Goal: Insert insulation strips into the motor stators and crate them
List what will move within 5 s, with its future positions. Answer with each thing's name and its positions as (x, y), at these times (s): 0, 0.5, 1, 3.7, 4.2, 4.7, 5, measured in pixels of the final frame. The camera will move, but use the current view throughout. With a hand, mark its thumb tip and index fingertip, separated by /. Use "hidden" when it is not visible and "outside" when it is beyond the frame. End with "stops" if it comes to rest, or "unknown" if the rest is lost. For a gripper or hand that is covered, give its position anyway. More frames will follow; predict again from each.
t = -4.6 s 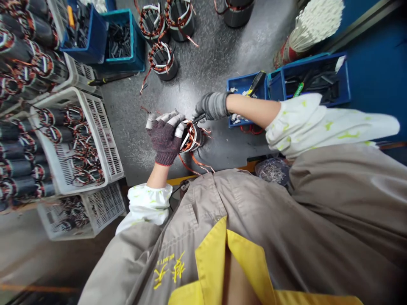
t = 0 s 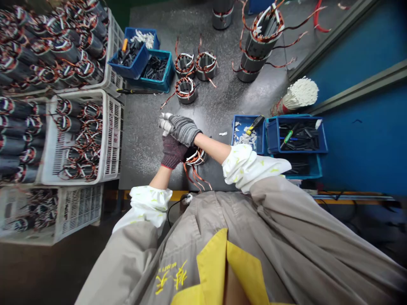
copper-wound motor stator: (193, 152) (189, 148) (153, 146) stops
copper-wound motor stator: hidden hidden (193, 152) (193, 151) (169, 129) stops
left hand: (192, 137)/(188, 130) (203, 158)/(196, 156) (167, 147)/(162, 144) (204, 162)/(200, 156) (179, 141)/(180, 133) (188, 152)/(190, 146) (191, 157)/(187, 155)
right hand: (159, 119)/(161, 117) (214, 115)/(213, 124) (199, 161)/(198, 157) (228, 114)/(225, 125) (201, 162)/(200, 158) (198, 164)/(198, 157) (193, 162)/(196, 163)

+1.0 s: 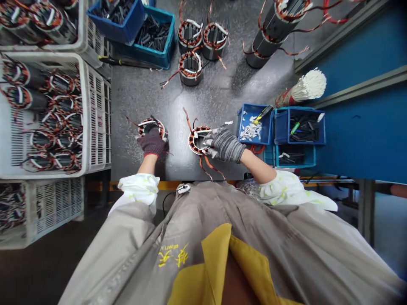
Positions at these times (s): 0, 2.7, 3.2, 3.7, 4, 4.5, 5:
copper-wound motor stator: (202, 141) (201, 140) (170, 113) stops
left hand: (168, 135)/(161, 131) (211, 152)/(206, 145) (182, 128)/(182, 119) (193, 140)/(194, 135) (194, 146)/(188, 144) (202, 143)/(201, 139) (207, 151)/(204, 144)
right hand: (207, 150)/(204, 146) (239, 100)/(233, 113) (206, 152)/(203, 147) (202, 153)/(201, 147) (196, 151)/(198, 153) (229, 121)/(222, 126) (218, 144)/(214, 149)

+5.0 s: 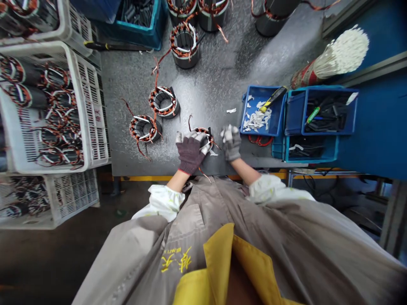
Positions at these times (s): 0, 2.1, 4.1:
copper-wound motor stator: (201, 141) (130, 143) (125, 150)
copper-wound motor stator: (184, 45) (185, 43) (155, 147)
copper-wound motor stator: (182, 9) (176, 5) (143, 117)
copper-wound motor stator: (213, 13) (208, 1) (174, 123)
green-handled tool: (314, 114) hidden (226, 125)
left hand: (205, 144)/(203, 136) (125, 135)/(119, 120) (173, 161)/(174, 146)
right hand: (217, 136)/(214, 141) outside/(183, 11) (210, 140)/(214, 142)

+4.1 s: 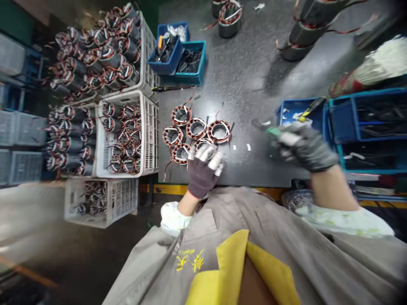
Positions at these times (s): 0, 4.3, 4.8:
green-handled tool: (270, 130) (198, 131) (190, 124)
right hand: (255, 143)/(256, 147) (194, 130)/(197, 127) unknown

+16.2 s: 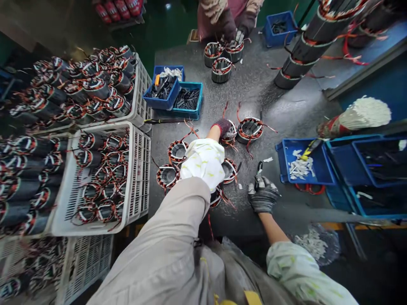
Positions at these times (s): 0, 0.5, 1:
green-handled tool: (259, 171) (260, 170) (267, 175)
right hand: (252, 184)/(256, 177) (252, 183)/(256, 176) (260, 187)/(254, 178)

